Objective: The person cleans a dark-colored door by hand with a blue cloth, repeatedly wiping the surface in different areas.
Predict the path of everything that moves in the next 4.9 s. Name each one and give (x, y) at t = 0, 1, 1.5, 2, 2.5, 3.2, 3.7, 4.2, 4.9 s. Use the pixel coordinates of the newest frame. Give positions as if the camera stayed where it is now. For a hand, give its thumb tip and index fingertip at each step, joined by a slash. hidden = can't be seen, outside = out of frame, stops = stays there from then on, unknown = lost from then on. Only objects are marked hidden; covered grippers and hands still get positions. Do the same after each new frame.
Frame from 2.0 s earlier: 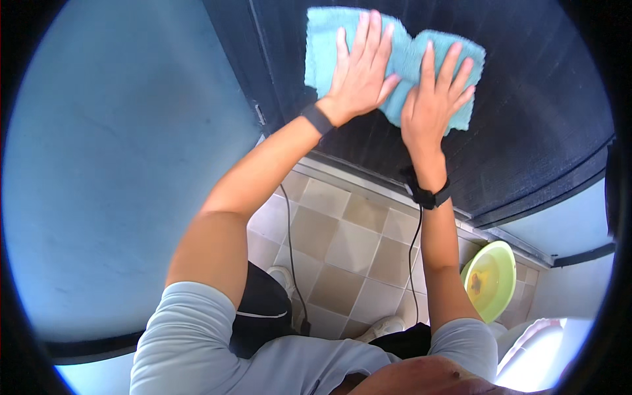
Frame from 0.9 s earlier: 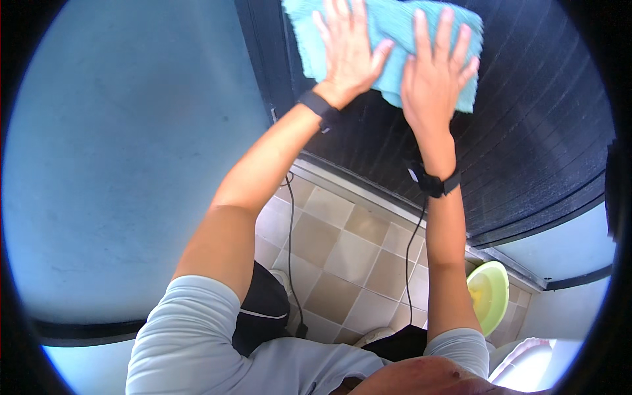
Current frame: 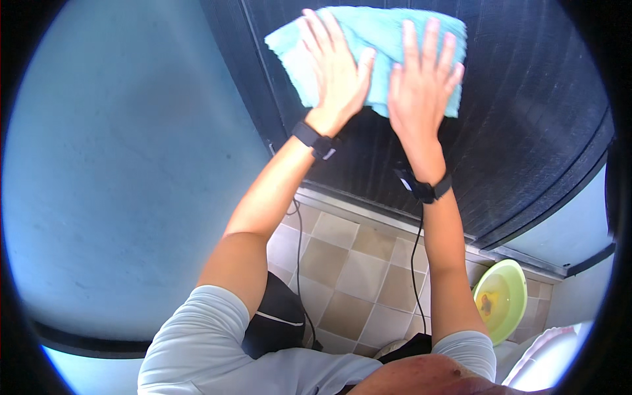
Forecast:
light blue cloth: (373, 57) (421, 65) (399, 83) (460, 101) (441, 103) (459, 143) (496, 128) (489, 148) (473, 154)
left hand: (370, 54)/(324, 13) (419, 64)/(376, 14) (405, 83)/(375, 32) (464, 105)/(460, 54) (445, 107)/(451, 62) (458, 153)/(482, 123) (507, 135)/(527, 100) (494, 167)/(522, 147) (467, 169)/(494, 145)
right hand: (396, 64)/(404, 25) (446, 73)/(468, 39) (415, 97)/(429, 62) (474, 115)/(504, 91) (450, 121)/(474, 92) (461, 163)/(492, 145) (498, 146)/(538, 146) (488, 169)/(516, 169) (479, 169)/(508, 150)

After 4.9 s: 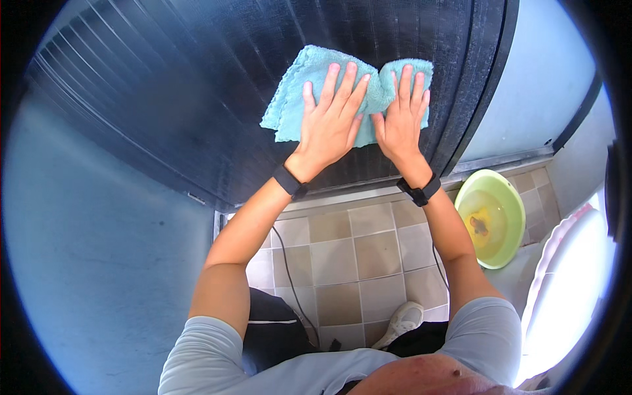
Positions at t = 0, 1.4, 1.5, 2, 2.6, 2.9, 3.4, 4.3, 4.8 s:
light blue cloth: (352, 97) (276, 108) (293, 113) (246, 89) (282, 79) (250, 93) (296, 91) (292, 98) (248, 119)
left hand: (356, 114)/(364, 75) (277, 120)/(262, 93) (299, 121)/(285, 88) (258, 96)/(216, 67) (296, 86)/(263, 48) (264, 98)/(226, 70) (306, 100)/(299, 68) (305, 108)/(295, 71) (264, 124)/(238, 96)
right hand: (372, 106)/(388, 68) (282, 105)/(272, 69) (312, 109)/(314, 73) (255, 76)/(245, 35) (298, 65)/(302, 22) (261, 81)/(249, 44) (312, 76)/(315, 36) (303, 92)/(304, 53) (255, 115)/(240, 84)

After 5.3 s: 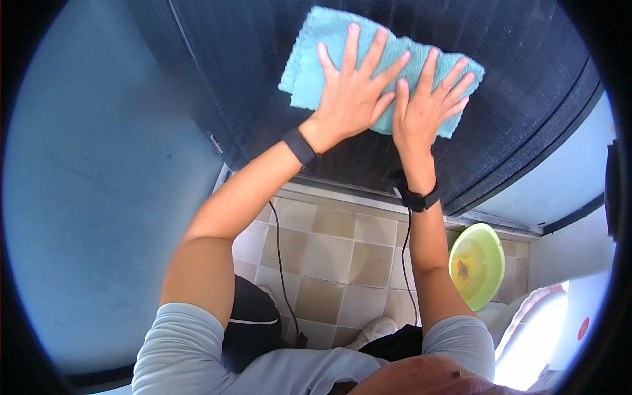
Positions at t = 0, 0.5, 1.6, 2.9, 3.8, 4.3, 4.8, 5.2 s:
light blue cloth: (381, 77) (328, 105) (339, 115) (372, 119) (374, 116) (352, 83) (378, 110) (346, 100)
left hand: (387, 92)/(405, 56) (333, 116)/(331, 83) (340, 127)/(341, 94) (369, 129)/(384, 99) (370, 126)/(384, 98) (355, 86)/(352, 44) (380, 120)/(395, 86) (348, 106)/(349, 66)
right hand: (396, 79)/(425, 49) (333, 107)/(340, 74) (353, 122)/(362, 94) (385, 131)/(409, 108) (388, 128)/(415, 106) (367, 92)/(390, 63) (395, 125)/(421, 101) (359, 114)/(378, 85)

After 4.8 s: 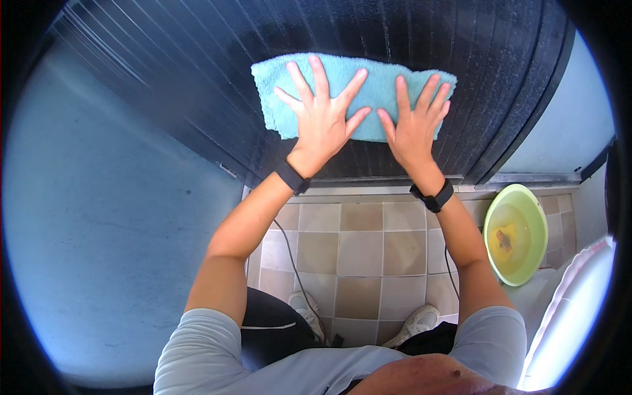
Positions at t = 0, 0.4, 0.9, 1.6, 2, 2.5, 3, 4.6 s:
light blue cloth: (354, 99) (319, 100) (357, 80) (325, 71) (353, 98) (335, 129) (331, 131) (402, 102)
left hand: (362, 107)/(360, 69) (325, 104)/(309, 67) (366, 91)/(358, 47) (330, 74)/(307, 34) (363, 108)/(366, 70) (339, 140)/(344, 114) (332, 143)/(337, 116) (423, 120)/(440, 89)
right hand: (379, 107)/(393, 75) (338, 108)/(342, 75) unknown

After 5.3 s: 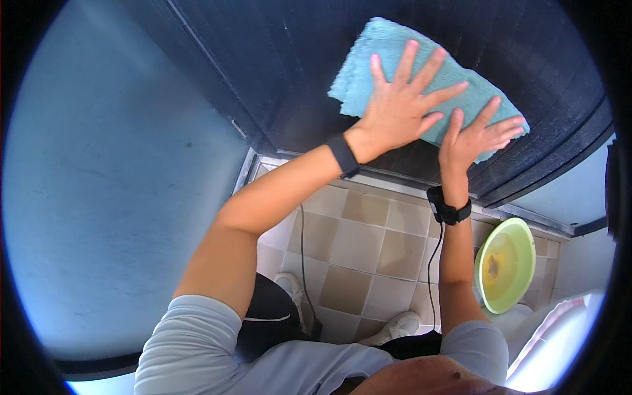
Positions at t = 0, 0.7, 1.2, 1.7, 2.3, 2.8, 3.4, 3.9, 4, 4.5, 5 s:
light blue cloth: (427, 91) (328, 74) (432, 91) (476, 59) (342, 82) (452, 108) (369, 22) (396, 118) (419, 124) (444, 39) (364, 100)
left hand: (437, 114)/(463, 89) (336, 81)/(320, 39) (440, 102)/(455, 68) (494, 75)/(514, 42) (341, 99)/(329, 62) (461, 133)/(481, 105) (355, 27)/outside (394, 126)/(398, 97) (418, 134)/(430, 108) (447, 41)/outside (358, 109)/(353, 77)
right hand: (453, 106)/(494, 93) (336, 89)/(342, 55) (457, 105)/(479, 84) (508, 73)/(537, 58) (352, 80)/(345, 49) (472, 118)/(500, 100) (389, 20)/outside (409, 121)/(420, 97) (432, 128)/(452, 107) (476, 39)/(506, 17) (377, 99)/(378, 70)

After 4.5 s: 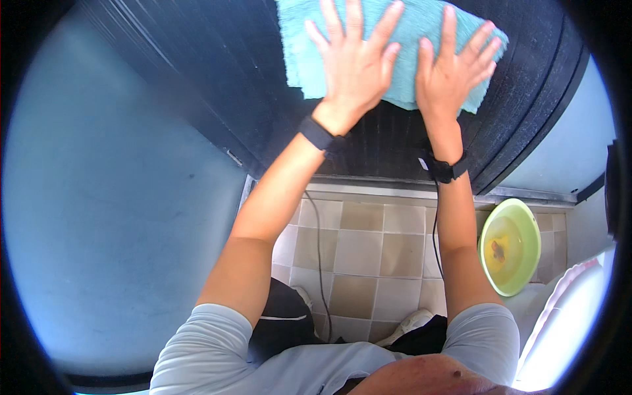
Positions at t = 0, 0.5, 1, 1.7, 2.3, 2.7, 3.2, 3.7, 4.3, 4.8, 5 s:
light blue cloth: (390, 49) (336, 119) (311, 105) (392, 37) (344, 116) (330, 66) (407, 57) (375, 124) (336, 89) (390, 53) (405, 74)
left hand: (395, 50)/(388, 2) (334, 128)/(324, 100) (315, 109)/(294, 79) (405, 34)/outside (346, 123)/(339, 91) (330, 65)/(304, 27) (414, 57)/(408, 9) (379, 132)/(385, 104) (337, 89)/(322, 52) (391, 52)/(376, 5) (412, 76)/(414, 33)
right hand: (421, 40)/(443, 9) (347, 116)/(342, 90) (319, 104)/(312, 73) (415, 37)/outside (363, 121)/(372, 94) (347, 65)/(345, 26) (431, 59)/(451, 27) (396, 131)/(411, 106) (353, 94)/(354, 59) (412, 59)/(429, 22) (428, 82)/(451, 53)

